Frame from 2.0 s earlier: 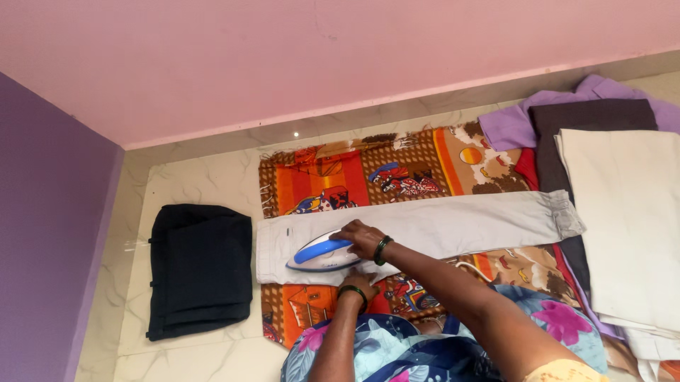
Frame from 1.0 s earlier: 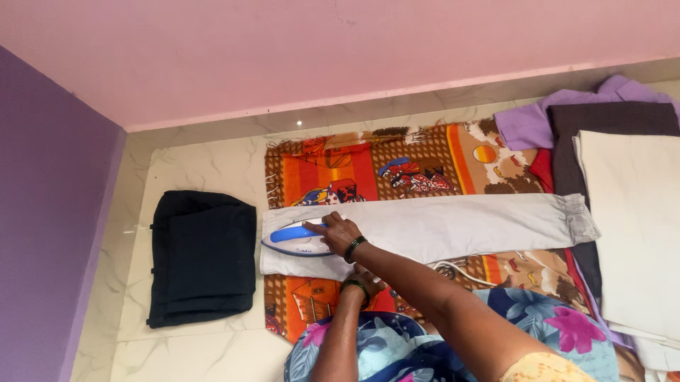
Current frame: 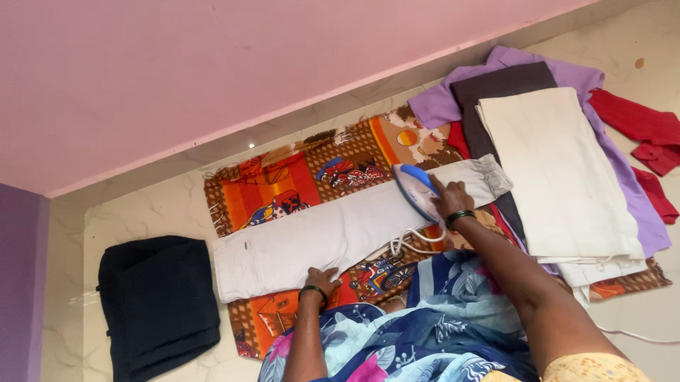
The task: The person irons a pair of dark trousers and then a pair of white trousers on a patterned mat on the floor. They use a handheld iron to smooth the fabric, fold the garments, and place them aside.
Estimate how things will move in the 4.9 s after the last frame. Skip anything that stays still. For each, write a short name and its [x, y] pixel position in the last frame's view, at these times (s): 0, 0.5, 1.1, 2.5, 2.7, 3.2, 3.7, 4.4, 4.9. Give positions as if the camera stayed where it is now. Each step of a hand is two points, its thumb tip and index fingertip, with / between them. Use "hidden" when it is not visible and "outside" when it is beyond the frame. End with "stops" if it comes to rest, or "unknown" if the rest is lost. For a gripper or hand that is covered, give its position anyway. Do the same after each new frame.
blue and white iron: [418, 192] [478, 188] [499, 201] [553, 210] stops
white trousers: [354, 227] [354, 227] [354, 227] [354, 227] [354, 227] [365, 223] [319, 237] [303, 233] [280, 250]
left hand: [341, 281]/[335, 267] [340, 278]/[336, 265] [340, 277]/[336, 264] [338, 278]/[333, 266] [337, 279]/[332, 267] [332, 276]/[327, 271] [303, 252]/[316, 251] [261, 224]/[253, 219] [246, 255]/[225, 246]
right hand: [432, 201]/[430, 175] [486, 195]/[502, 173] [507, 205]/[526, 188] [496, 186]/[529, 175] [476, 188]/[494, 192] [486, 186]/[501, 185] [346, 268]/[339, 257] [391, 256]/[388, 249] [389, 259]/[389, 253]

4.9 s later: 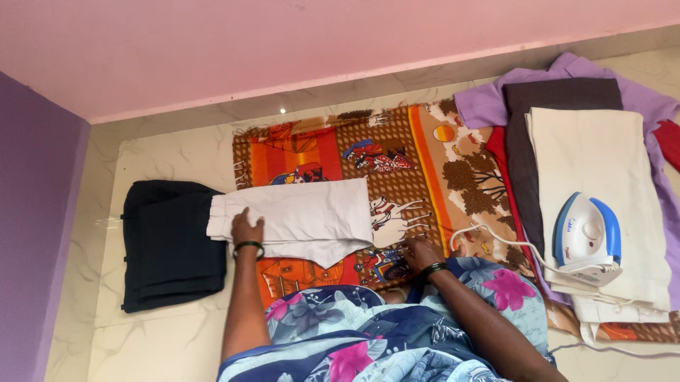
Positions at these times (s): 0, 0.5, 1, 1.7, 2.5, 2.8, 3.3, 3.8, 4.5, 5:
white trousers: [297, 219] [293, 215] [293, 213] [300, 216] [301, 194] [343, 219] [323, 212] [322, 225] [325, 225] [349, 216]
left hand: [264, 216]/[246, 203] [373, 234]/[361, 209] [363, 224]/[349, 216] [381, 234]/[364, 205] [348, 182]/[345, 156] [395, 207]/[396, 181] [285, 215]/[281, 196] [293, 218]/[274, 222] [301, 222]/[288, 228] [334, 224]/[330, 212]
right hand: [403, 250]/[403, 245] [397, 257]/[396, 249] [395, 258]/[395, 250] [395, 260]/[393, 252] [392, 258]/[390, 251] [394, 259]/[394, 250] [394, 261]/[393, 253] [397, 263]/[396, 255] [397, 261]/[397, 254] [403, 231]/[406, 219]

